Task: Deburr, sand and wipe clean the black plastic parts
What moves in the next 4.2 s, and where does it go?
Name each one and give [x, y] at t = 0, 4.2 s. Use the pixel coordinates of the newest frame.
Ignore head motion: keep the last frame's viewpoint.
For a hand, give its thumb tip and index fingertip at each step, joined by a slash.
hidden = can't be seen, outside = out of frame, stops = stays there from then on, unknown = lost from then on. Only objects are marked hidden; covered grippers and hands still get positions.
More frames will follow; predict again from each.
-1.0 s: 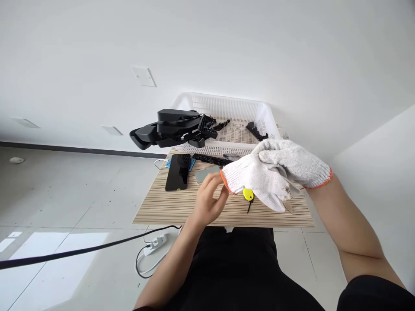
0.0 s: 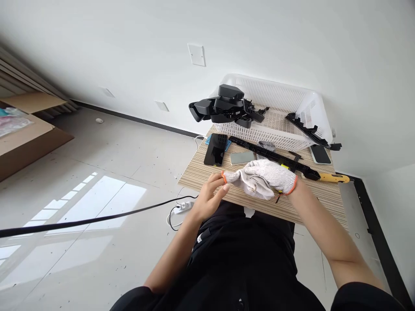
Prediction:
left hand: [229, 184]/[235, 185] [222, 161]/[240, 159]
right hand: [244, 170]/[246, 175] [216, 222]/[223, 225]

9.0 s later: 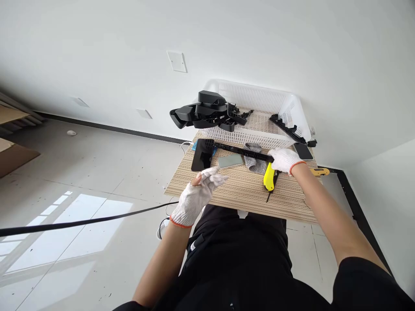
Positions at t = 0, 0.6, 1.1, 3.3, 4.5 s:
long black plastic part: [250, 153] [237, 170] [246, 175] [234, 183] [235, 182]
bright yellow and black utility knife: [269, 176] [269, 176] [269, 176] [270, 193] [264, 194]
left hand: [202, 170]/[216, 169] [230, 213]/[248, 190] [238, 185]/[256, 189] [233, 181]/[244, 191] [231, 180]/[237, 195]
right hand: [275, 163]/[271, 156] [265, 209]/[265, 203] [246, 218]/[245, 216] [270, 201]/[266, 192] [264, 202]/[261, 189]

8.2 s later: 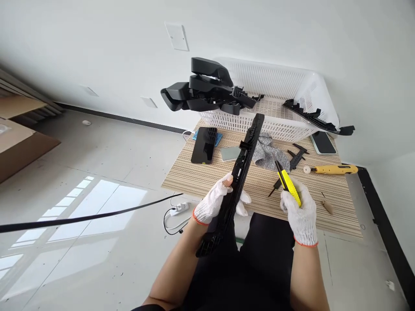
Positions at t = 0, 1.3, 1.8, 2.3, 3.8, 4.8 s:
bright yellow and black utility knife: [287, 183] [281, 183] [281, 183] [281, 183] [285, 168] [278, 186]

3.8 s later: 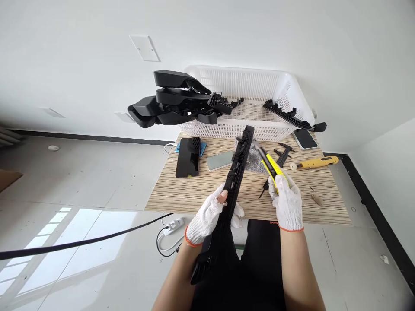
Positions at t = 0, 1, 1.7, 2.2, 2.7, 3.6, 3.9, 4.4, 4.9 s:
long black plastic part: [228, 199] [224, 199] [221, 198] [221, 198] [222, 197] [219, 200] [219, 201] [220, 201] [223, 199]
bright yellow and black utility knife: [272, 168] [268, 188] [265, 191] [265, 192] [267, 191] [263, 192] [265, 191] [263, 192] [268, 187]
left hand: [229, 189]/[237, 189] [224, 189]/[232, 189] [213, 183]/[232, 185] [215, 184]/[233, 184] [217, 186]/[230, 196] [220, 194]/[228, 198] [219, 194]/[230, 192] [219, 194]/[231, 195] [221, 196]/[232, 187]
right hand: [275, 174]/[272, 169] [271, 194]/[267, 185] [269, 197]/[264, 189] [268, 198]/[263, 189] [270, 197]/[264, 188] [267, 196]/[262, 189] [268, 195]/[263, 187] [266, 197]/[263, 189] [270, 194]/[266, 186]

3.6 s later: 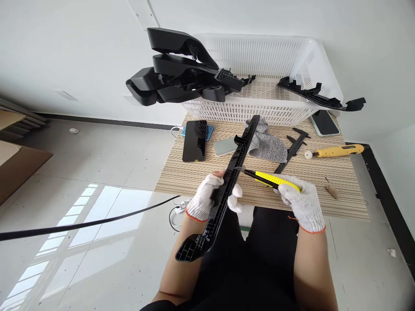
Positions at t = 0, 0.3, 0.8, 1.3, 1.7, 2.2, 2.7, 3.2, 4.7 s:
left hand: [227, 181]/[235, 184] [227, 180]/[237, 179] [226, 180]/[238, 181] [228, 182]/[240, 174] [230, 181]/[239, 177] [230, 186]/[239, 166] [226, 189]/[238, 184] [224, 191]/[232, 192] [223, 181]/[240, 184]

